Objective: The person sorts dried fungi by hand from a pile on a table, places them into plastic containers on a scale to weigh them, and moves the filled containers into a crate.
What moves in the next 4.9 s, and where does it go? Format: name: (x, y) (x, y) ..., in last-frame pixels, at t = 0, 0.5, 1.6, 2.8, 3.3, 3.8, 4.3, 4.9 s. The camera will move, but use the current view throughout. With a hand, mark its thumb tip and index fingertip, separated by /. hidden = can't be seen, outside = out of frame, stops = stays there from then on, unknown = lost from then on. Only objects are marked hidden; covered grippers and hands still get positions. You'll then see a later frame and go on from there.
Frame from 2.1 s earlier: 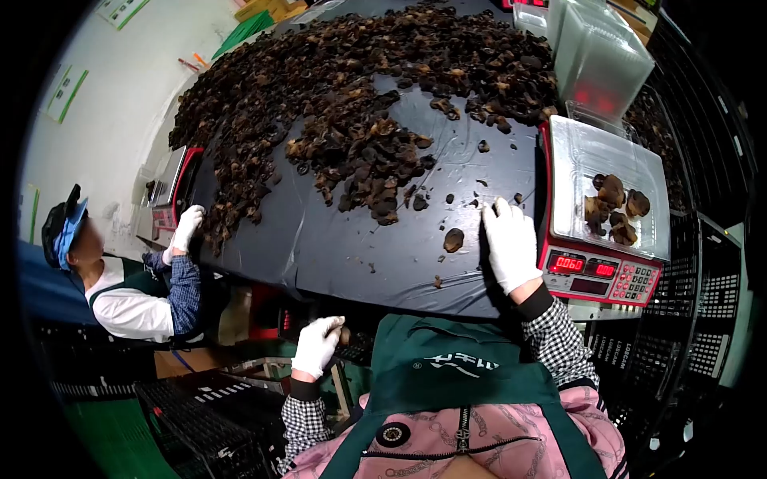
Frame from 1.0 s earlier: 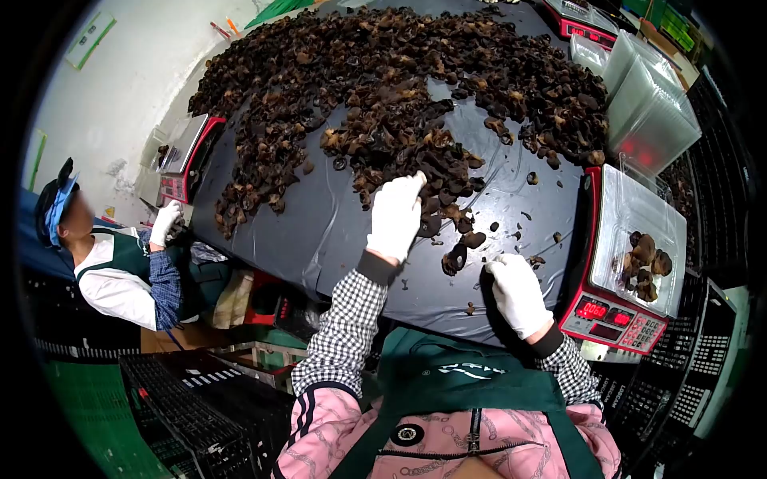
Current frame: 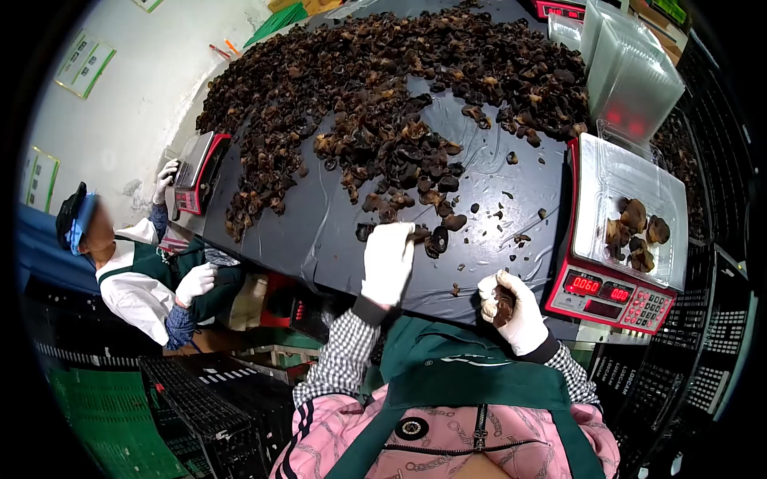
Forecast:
handful of dried fungi: (502, 307) (486, 312) (496, 307) (491, 300) (491, 302) (484, 308) (478, 309) (575, 302)
left hand: (408, 242)/(411, 229) (444, 247)/(443, 234) (422, 213)/(421, 190) (475, 281)/(475, 251) (369, 206)/(370, 184) (360, 175)/(347, 162) (366, 202)/(367, 191) (459, 202)/(463, 188)
right hand: (504, 273)/(484, 287) (486, 288)/(473, 285) (497, 288)/(486, 280) (493, 284)/(477, 251) (493, 282)/(483, 274) (483, 288)/(471, 282) (474, 288)/(465, 286) (577, 278)/(560, 269)

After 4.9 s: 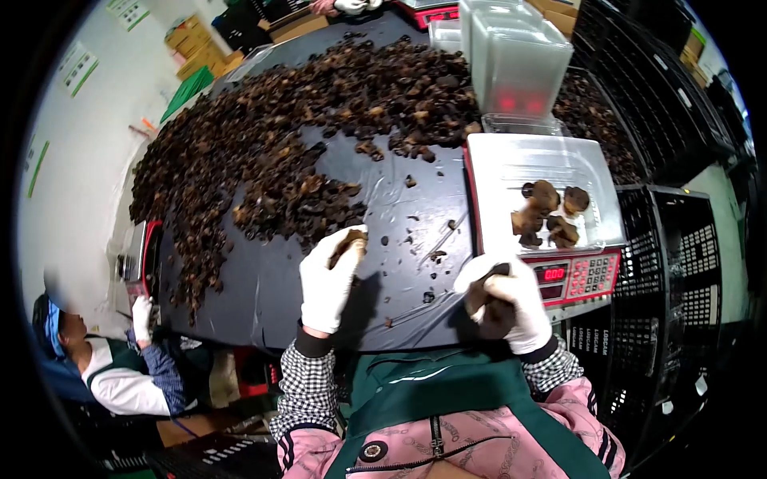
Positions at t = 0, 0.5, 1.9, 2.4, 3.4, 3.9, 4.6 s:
handful of dried fungi: (494, 305) (579, 213) hidden hidden hidden hidden hidden
handful of dried fungi: hidden hidden hidden (406, 289) (422, 313) (426, 315) (424, 320)
left hand: (358, 246)/(360, 232) (570, 199)/(568, 193) (275, 356)/(264, 345) (346, 244)/(344, 228) (350, 276)/(349, 259) (339, 285)/(338, 273) (321, 226)/(323, 191)
right hand: (488, 283)/(469, 280) (598, 184)/(588, 170) (331, 237)/(333, 231) (420, 270)/(407, 270) (415, 291)/(397, 292) (416, 297)/(396, 296) (415, 303)/(396, 302)

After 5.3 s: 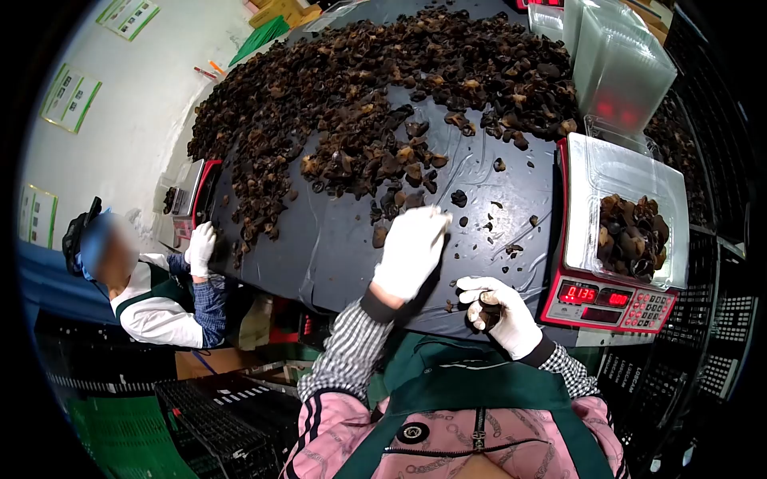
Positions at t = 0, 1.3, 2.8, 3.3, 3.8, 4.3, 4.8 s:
clear plastic clamshell container: (632, 229) (632, 229) (632, 229) (632, 229) (629, 229) (648, 234) (639, 238)
handful of dried fungi: (488, 315) (507, 304) hidden hidden hidden hidden hidden
left hand: (440, 234)/(449, 218) (409, 177)/(420, 162) (628, 239)/(646, 204) (609, 208)/(640, 187) (592, 126)/(575, 107) (634, 84)/(626, 78) (612, 250)/(635, 222)
right hand: (486, 297)/(465, 283) (509, 280)/(491, 286) (683, 222)/(687, 194) (707, 229)/(696, 200) (684, 262)/(684, 245) (682, 269)/(691, 249) (668, 279)/(679, 262)

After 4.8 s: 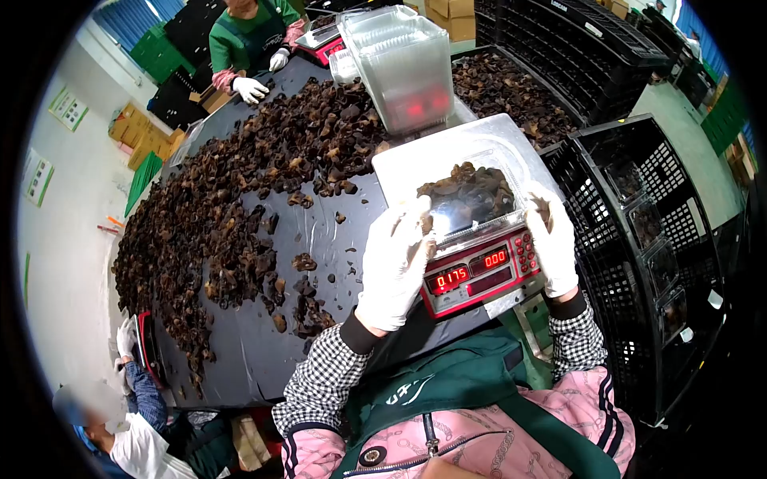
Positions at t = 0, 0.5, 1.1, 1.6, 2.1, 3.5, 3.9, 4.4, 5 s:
clear plastic clamshell container: (467, 201) (469, 202) (620, 265) (669, 333) (673, 313) hidden hidden hidden hidden
clear plastic clamshell container: hidden hidden hidden hidden hidden hidden (488, 157) (485, 206) (485, 206)
left hand: (426, 233)/(422, 200) (429, 244)/(427, 227) (544, 334)/(543, 256) (469, 269)/(463, 226) (452, 261)/(445, 221) (255, 329)/(242, 313) (269, 307)/(256, 290) (242, 312)/(242, 319) (254, 304)/(246, 300)
right hand: (528, 210)/(532, 188) (525, 213)/(516, 219) (672, 279)/(678, 233) (671, 336)/(681, 320) (647, 350)/(670, 319) outside (530, 226)/(499, 211) (329, 335)/(299, 315) (292, 280)/(288, 276)

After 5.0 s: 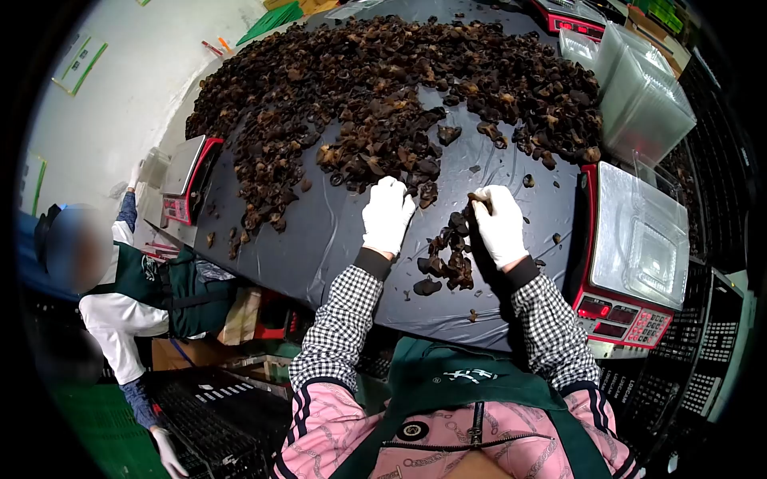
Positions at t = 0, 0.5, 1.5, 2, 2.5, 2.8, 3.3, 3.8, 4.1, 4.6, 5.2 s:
handful of dried fungi: (478, 200) (541, 260) (674, 273) (658, 261) (658, 261) (658, 261) (658, 261) (658, 261) (658, 261) (658, 261) hidden
handful of dried fungi: (447, 255) (447, 255) (447, 255) (447, 255) (447, 255) (447, 255) (447, 255) (448, 249) (481, 260) (459, 275) (651, 261)
left hand: (408, 197)/(403, 189) (427, 172)/(432, 163) (669, 277)/(676, 259) (635, 260)/(663, 244) (427, 176)/(438, 165) (509, 264)/(515, 248) (425, 208)/(430, 193) (435, 272)/(443, 235) (443, 243)/(451, 231) (441, 291)/(452, 275) (445, 274)/(452, 264)
right hand: (477, 201)/(480, 195) (541, 263)/(549, 251) (660, 292)/(662, 297) (663, 285)/(664, 281) (576, 308)/(578, 297) (551, 278)/(519, 274) (490, 299)/(503, 267) (464, 266)/(465, 249) (491, 262)/(490, 251) (468, 286)/(469, 269) (660, 284)/(677, 256)

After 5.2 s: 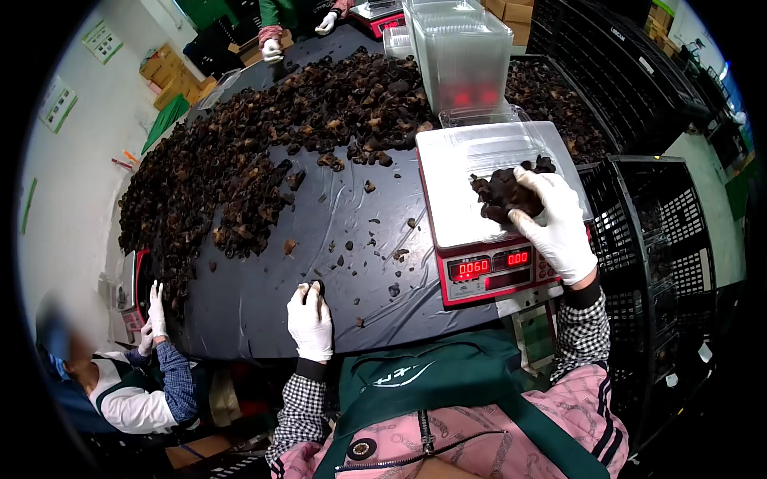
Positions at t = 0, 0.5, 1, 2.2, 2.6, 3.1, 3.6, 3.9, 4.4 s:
left hand: (317, 295)/(316, 285) (372, 232)/(369, 211) (518, 205)/(516, 162) (371, 211)/(361, 182) (370, 264)/(377, 251) (393, 301)/(391, 261) (355, 312)/(355, 296) (376, 309)/(376, 291) (349, 309)/(346, 303)
right hand: (518, 213)/(522, 175) (546, 185)/(546, 163) (569, 189)/(571, 160) (441, 294)/(426, 283) (401, 315)/(393, 289) (406, 300)/(390, 285) (434, 308)/(420, 298) (417, 317)/(400, 308) (409, 325)/(391, 318)

